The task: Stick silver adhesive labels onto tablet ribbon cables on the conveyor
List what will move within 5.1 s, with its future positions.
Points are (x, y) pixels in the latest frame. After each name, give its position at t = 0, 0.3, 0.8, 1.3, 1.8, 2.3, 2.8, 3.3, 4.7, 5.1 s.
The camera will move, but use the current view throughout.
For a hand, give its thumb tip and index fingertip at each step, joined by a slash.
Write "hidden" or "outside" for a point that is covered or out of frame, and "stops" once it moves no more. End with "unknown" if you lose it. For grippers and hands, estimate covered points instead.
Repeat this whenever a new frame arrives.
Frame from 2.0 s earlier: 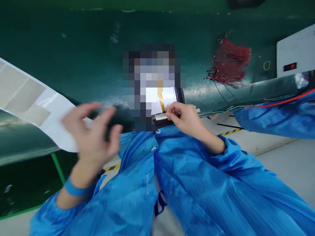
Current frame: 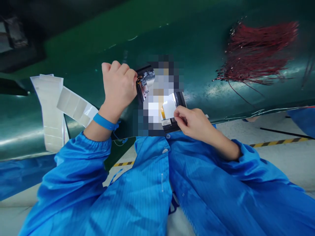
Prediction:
open tablet on black foam tray: (158, 96) (158, 96) (158, 96) (158, 96) (158, 96) (158, 96) (158, 96) (160, 97) outside outside
open tablet on flat black foam pad: (12, 36) (12, 36) (12, 36) (12, 36) (12, 36) (12, 36) (12, 36) (12, 36) (12, 36) (23, 7)
left hand: (140, 76)/(136, 80) (140, 75)/(136, 80) (143, 75)/(136, 79) (142, 74)/(136, 79) (138, 78)/(133, 77) (138, 76)/(135, 78) (120, 74)/(119, 71) (98, 72)/(96, 71) unknown
right hand: (178, 119)/(176, 121) (177, 119)/(176, 121) (178, 119)/(177, 121) (178, 119)/(177, 121) (178, 119)/(177, 121) (178, 119)/(178, 120) (179, 120)/(178, 121) (179, 122)/(178, 124) (136, 59)/(129, 54) (138, 65)/(135, 63)

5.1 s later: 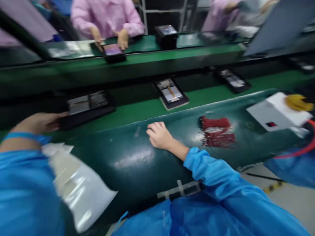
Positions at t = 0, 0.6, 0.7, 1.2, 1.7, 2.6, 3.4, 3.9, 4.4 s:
open tablet on flat black foam pad: (99, 122) (95, 107) (94, 104) (156, 161) (167, 159) (164, 158) stops
white backing sheet of silver labels: (84, 187) (84, 187) (84, 187) (84, 187) (84, 187) (84, 187) (84, 187) (84, 187) (90, 191)
right hand: (149, 137)/(147, 135) (150, 135)/(147, 134) (155, 135)/(151, 134) (187, 166)/(180, 161) (208, 144)/(204, 144) (184, 174)/(183, 174) (178, 186)/(178, 188) (181, 186)/(179, 186) (100, 186)/(104, 171)

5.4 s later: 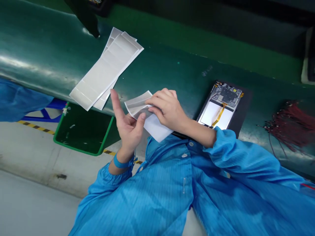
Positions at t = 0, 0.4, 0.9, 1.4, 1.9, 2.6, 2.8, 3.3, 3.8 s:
white backing sheet of silver labels: (148, 115) (149, 119) (142, 96) (146, 87) stops
small silver adhesive label: hidden (144, 106) (158, 98) (211, 127) (209, 127) (206, 128) (211, 128) (208, 127) (208, 127)
left hand: (148, 114)/(117, 89) (141, 110)/(139, 113) (115, 82)/(123, 84) (191, 129)/(199, 119) (195, 132)/(209, 126) (197, 133)/(208, 125) (205, 139)/(216, 131) (212, 94)/(209, 92) (217, 85)/(214, 85)
right hand: (148, 107)/(145, 106) (151, 104)/(146, 102) (171, 97)/(166, 100) (218, 128)/(218, 132) (213, 128)/(212, 132) (213, 128)/(215, 131) (218, 129)/(218, 131) (215, 131)/(214, 132) (217, 132)/(213, 134)

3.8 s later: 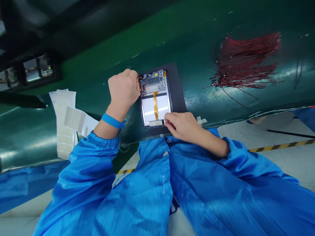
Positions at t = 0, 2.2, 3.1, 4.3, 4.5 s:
open tablet on black foam tray: (38, 68) (40, 61) hidden (148, 104) (148, 104)
white backing sheet of silver labels: (81, 122) (81, 122) (81, 122) (89, 132) (64, 146)
left hand: (140, 81)/(140, 82) (36, 71)/(39, 76) unknown
right hand: (167, 123)/(168, 124) (132, 78)/(127, 75) (140, 52)/(134, 54) (98, 127)/(89, 115) (78, 144)/(62, 129)

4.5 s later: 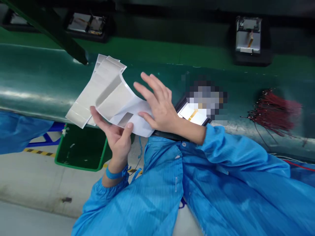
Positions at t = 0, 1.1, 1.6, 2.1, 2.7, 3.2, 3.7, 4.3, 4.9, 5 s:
white backing sheet of silver labels: (125, 108) (136, 125) (132, 111) (129, 100) stops
small silver adhesive label: hidden (135, 121) (168, 113) (228, 109) (214, 128) (207, 134) (204, 130) stops
left hand: (132, 122)/(97, 105) (134, 123)/(130, 120) unknown
right hand: (137, 113)/(133, 92) (143, 117)/(139, 114) (171, 118)/(164, 118) (226, 118)/(228, 116) (218, 126)/(217, 130) (210, 133)/(212, 137) (208, 131)/(209, 135) (209, 131)/(211, 134) (208, 131)/(210, 133) (207, 130)/(208, 133)

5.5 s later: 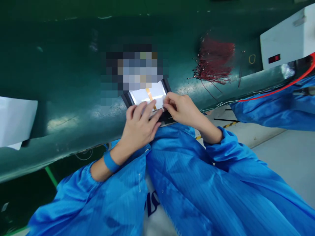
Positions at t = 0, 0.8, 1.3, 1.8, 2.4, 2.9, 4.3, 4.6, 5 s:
left hand: (157, 125)/(160, 112) (147, 130)/(153, 116) (161, 113)/(159, 116) (151, 120)/(150, 114) (156, 122)/(162, 116) (157, 127)/(165, 119) (118, 58)/(113, 57) (117, 59)/(112, 58) (23, 43)/(8, 47)
right hand: (166, 107)/(166, 108) (180, 86)/(177, 90) (165, 111)/(164, 114) (166, 111)/(166, 113) (166, 110)/(167, 112) (176, 108)/(173, 104) (177, 100)/(175, 99) stops

